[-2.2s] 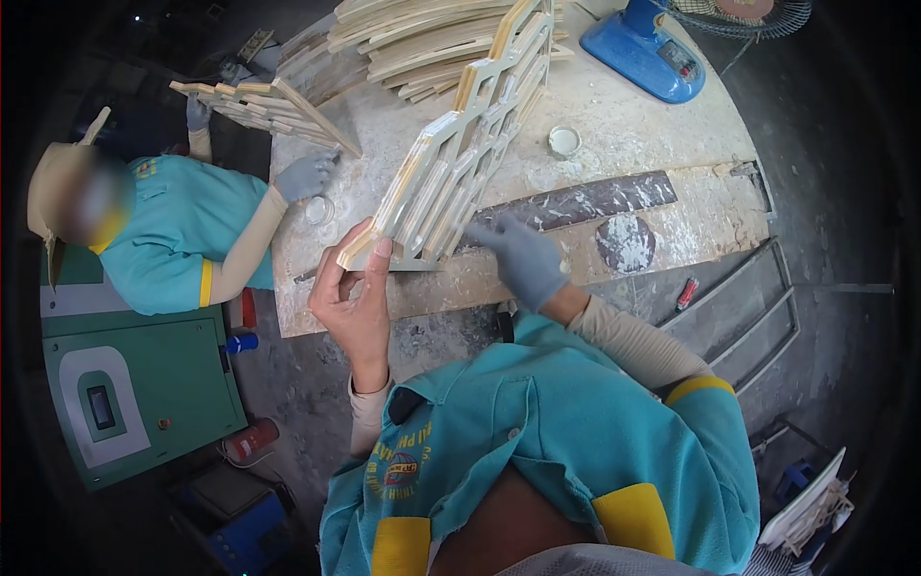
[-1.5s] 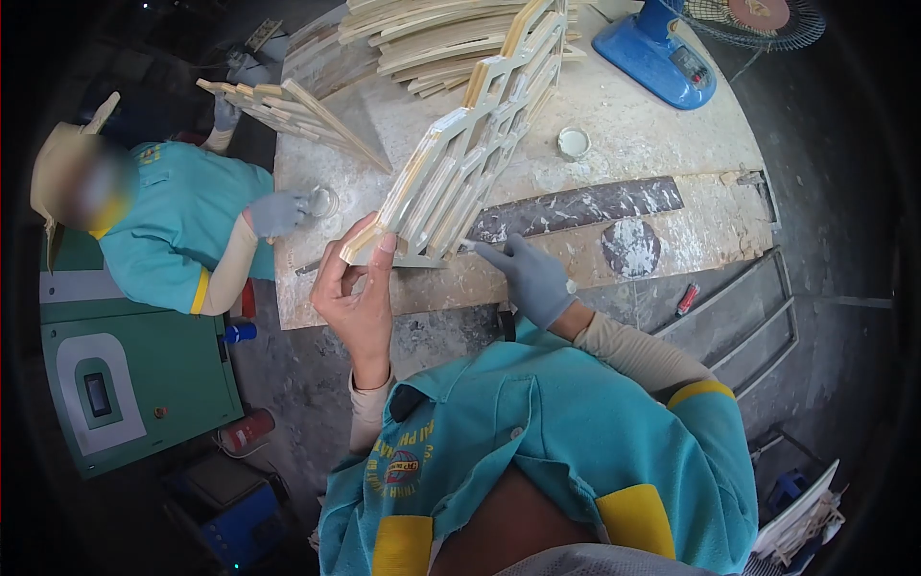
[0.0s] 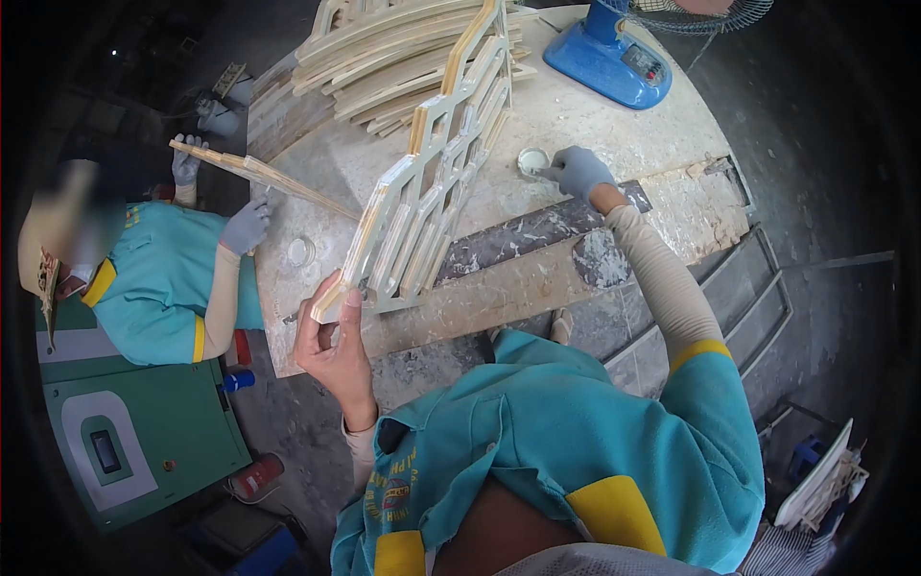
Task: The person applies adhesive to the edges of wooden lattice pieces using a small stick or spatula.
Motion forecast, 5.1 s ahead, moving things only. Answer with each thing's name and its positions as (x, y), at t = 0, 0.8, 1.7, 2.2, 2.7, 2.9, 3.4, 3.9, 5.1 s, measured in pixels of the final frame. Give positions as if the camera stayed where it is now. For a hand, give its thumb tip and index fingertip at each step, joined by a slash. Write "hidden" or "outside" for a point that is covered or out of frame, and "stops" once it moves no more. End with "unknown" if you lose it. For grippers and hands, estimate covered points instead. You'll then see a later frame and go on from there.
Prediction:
wooden lattice panel: (432, 176) (417, 196) (409, 202) (409, 202) (404, 203) (401, 204) (400, 201) (400, 202) (410, 190)
small glue spatula: (544, 171) (454, 251) (453, 256) (444, 284) (446, 279) (458, 245) (457, 250) (450, 269) (448, 283)
right hand: (552, 173)/(558, 174) (480, 254)/(452, 254) (480, 269)/(450, 258) (469, 285)/(439, 280) (472, 285)/(443, 276) (482, 266)/(454, 250) (475, 261)/(454, 246) (472, 268)/(454, 258) (470, 298)/(437, 281)

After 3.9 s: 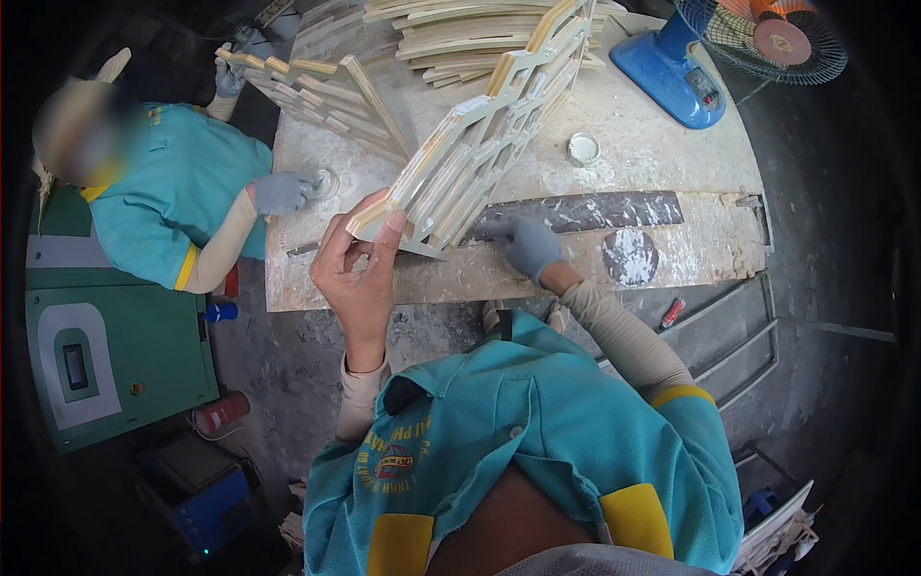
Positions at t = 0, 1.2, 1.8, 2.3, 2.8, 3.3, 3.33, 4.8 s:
wooden lattice panel: (476, 140) (492, 129) (490, 121) (481, 126) (455, 132) (473, 165) (480, 164) (495, 190)
small glue spatula: (482, 230) (479, 244) (470, 250) (489, 223) (489, 228) (514, 238) (521, 240) (509, 251)
left hand: (397, 216)/(381, 192) (394, 222)/(377, 197) (396, 224)/(377, 198) (396, 226)/(379, 199) (399, 232)/(383, 197) (394, 221)/(384, 196) (394, 221)/(384, 197) (412, 241)/(399, 193)
right hand: (505, 234)/(488, 221) (497, 264)/(468, 238) (492, 266)/(466, 247) (500, 251)/(476, 232) (497, 248)/(477, 224) (525, 264)/(517, 238) (526, 263)/(520, 238) (529, 284)/(514, 250)

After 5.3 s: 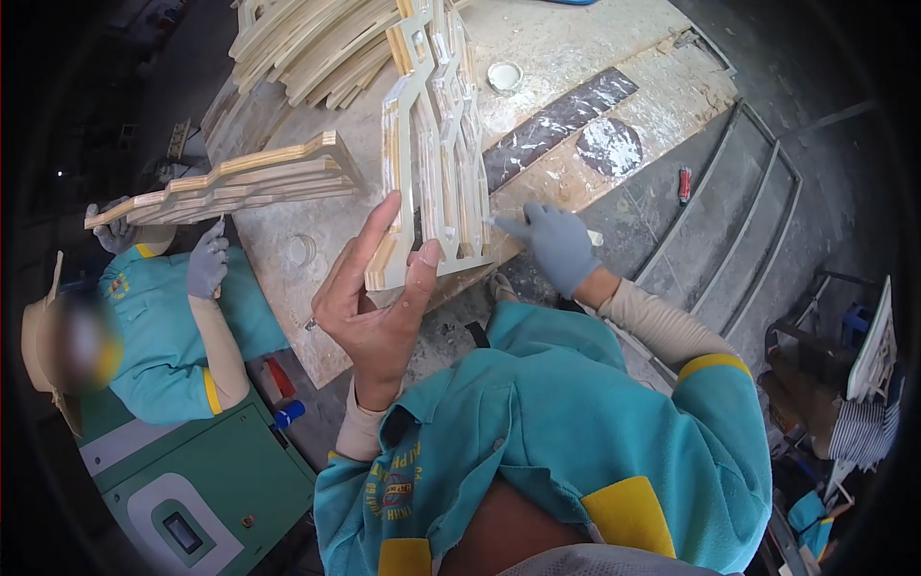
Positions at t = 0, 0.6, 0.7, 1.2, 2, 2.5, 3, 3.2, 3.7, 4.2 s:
wooden lattice panel: (436, 137) (453, 132) (450, 131) (417, 150) (405, 142) (389, 138) (392, 135) (383, 191) (389, 246) (391, 248)
small glue spatula: (498, 222) (501, 184) (504, 206) (469, 216) (431, 259) (494, 227) (526, 187) (537, 171) (495, 178) (491, 187)
left hand: (429, 250)/(387, 197) (439, 246)/(401, 192) (432, 246)/(393, 194) (363, 276)/(329, 239) (367, 275)/(332, 236) (346, 265)/(317, 220) (333, 253)/(309, 194) (307, 336)/(285, 277) (314, 418)/(300, 390) (319, 418)/(304, 390)
right hand: (533, 234)/(498, 216) (533, 208)/(495, 192) (533, 209)/(497, 197) (525, 230)/(479, 216) (480, 259)/(433, 254) (523, 239)/(495, 227) (540, 207)/(525, 195) (555, 200)/(537, 173) (529, 197)/(501, 177) (523, 210)/(495, 188)

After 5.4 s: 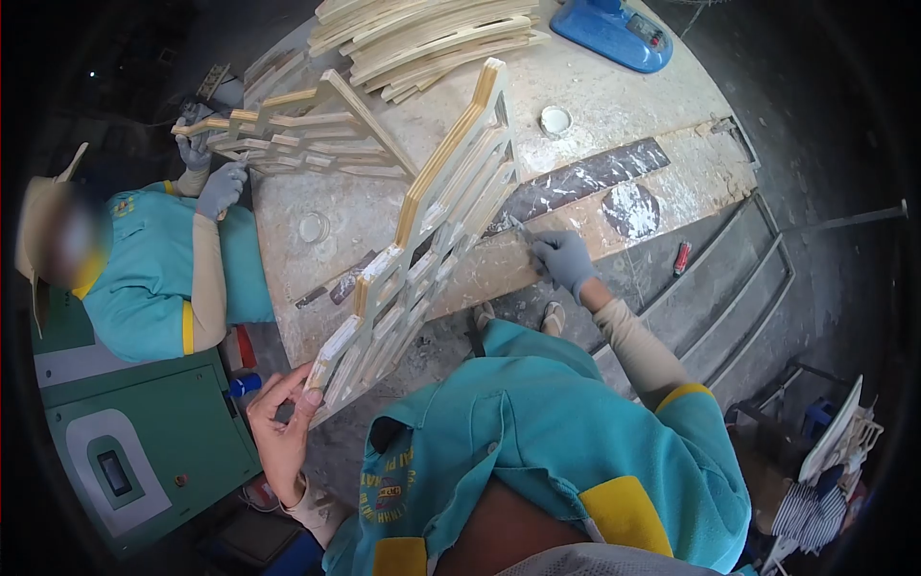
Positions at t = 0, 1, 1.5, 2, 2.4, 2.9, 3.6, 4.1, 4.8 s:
small glue spatula: (524, 233) (577, 190) (568, 125) (578, 137) (534, 185) (499, 206) (502, 208) (511, 189) (511, 190)
left hand: (322, 392)/(308, 363) (296, 380)/(293, 362) stops
right hand: (534, 245)/(525, 240) (575, 194)/(566, 188) (573, 125)/(582, 123) (580, 142)/(581, 148) (561, 193)/(545, 181) (537, 205)/(501, 207) (536, 220)/(497, 213) (540, 213)/(507, 199) (531, 217)/(504, 197)

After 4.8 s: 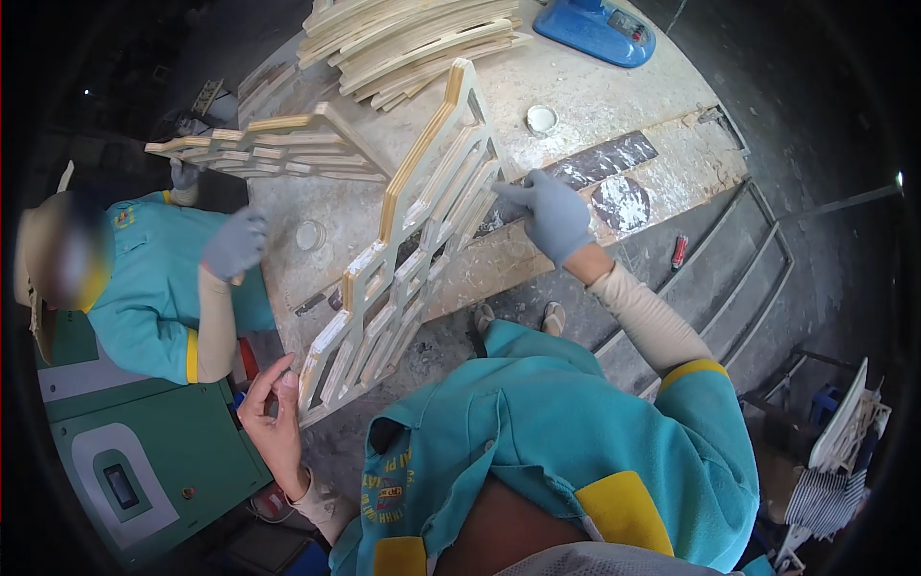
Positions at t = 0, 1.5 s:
small glue spatula: (498, 189) (492, 207)
left hand: (290, 374)/(287, 360) (310, 391)/(302, 372)

